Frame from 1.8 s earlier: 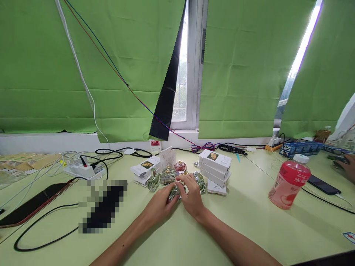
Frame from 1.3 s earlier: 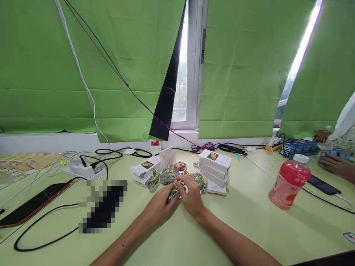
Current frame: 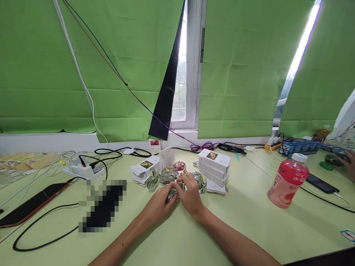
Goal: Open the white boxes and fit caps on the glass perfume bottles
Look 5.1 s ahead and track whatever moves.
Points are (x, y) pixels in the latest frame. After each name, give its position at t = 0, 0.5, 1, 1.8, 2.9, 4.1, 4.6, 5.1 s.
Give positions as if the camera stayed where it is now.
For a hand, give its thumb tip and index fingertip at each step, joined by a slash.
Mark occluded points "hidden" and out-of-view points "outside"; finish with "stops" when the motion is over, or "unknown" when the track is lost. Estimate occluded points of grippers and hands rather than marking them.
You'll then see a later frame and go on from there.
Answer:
right hand: (176, 182)/(176, 185) (175, 183)/(175, 182) (177, 182)/(172, 184) (176, 181)/(176, 188) (177, 180)/(178, 189) stops

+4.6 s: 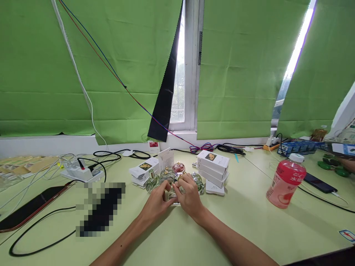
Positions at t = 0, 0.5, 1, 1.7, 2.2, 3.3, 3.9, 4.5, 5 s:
left hand: (176, 197)/(171, 194) (176, 201)/(176, 197) (176, 202)/(177, 197) (176, 202)/(177, 197) (175, 201)/(175, 200) (178, 201)/(178, 196) (177, 200)/(176, 198) stops
right hand: (176, 183)/(178, 193) (176, 183)/(178, 194) (176, 184)/(176, 190) (177, 185)/(176, 186) (176, 185)/(174, 184) (177, 184)/(177, 191) (176, 184)/(178, 192) stops

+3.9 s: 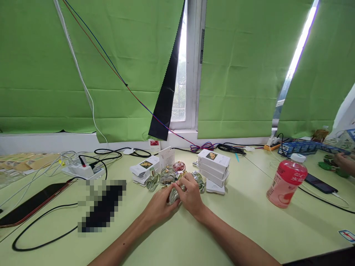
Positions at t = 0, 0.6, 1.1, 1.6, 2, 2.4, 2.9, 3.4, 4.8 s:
right hand: (176, 182)/(179, 190) (176, 182)/(179, 190) (176, 182)/(180, 191) (176, 182)/(180, 191) (176, 183)/(179, 191) (176, 183)/(178, 191) (176, 183)/(176, 187) stops

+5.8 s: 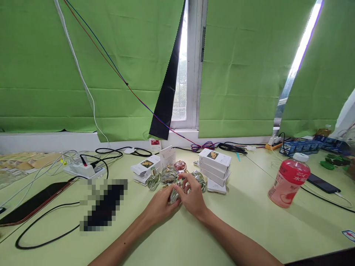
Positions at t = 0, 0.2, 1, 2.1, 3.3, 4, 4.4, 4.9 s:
right hand: (177, 185)/(177, 179) (178, 184)/(177, 180) (179, 183)/(176, 183) (178, 182)/(179, 190) (179, 183)/(179, 191) (178, 183)/(179, 190) (178, 183)/(177, 186) (178, 184)/(176, 183)

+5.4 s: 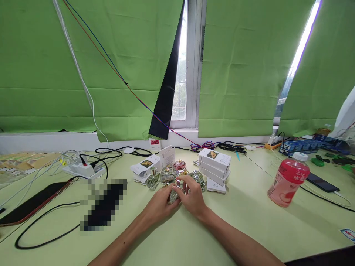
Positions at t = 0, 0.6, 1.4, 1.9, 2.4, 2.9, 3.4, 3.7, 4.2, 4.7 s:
clear greenish glass perfume bottle: (175, 193) (176, 190) (175, 190) (172, 190) (168, 188) stops
left hand: (177, 198)/(180, 195) (176, 195)/(176, 185) (177, 194)/(173, 180) (177, 193)/(172, 181) (172, 189)/(170, 182) (172, 189)/(171, 183) stops
right hand: (176, 186)/(175, 182) (186, 175)/(183, 174) (186, 179)/(181, 175) (183, 183)/(179, 177) (184, 193)/(178, 172) (183, 194)/(178, 173) (182, 194)/(176, 173) (182, 192)/(175, 178) (184, 194)/(175, 181) (189, 194)/(178, 186)

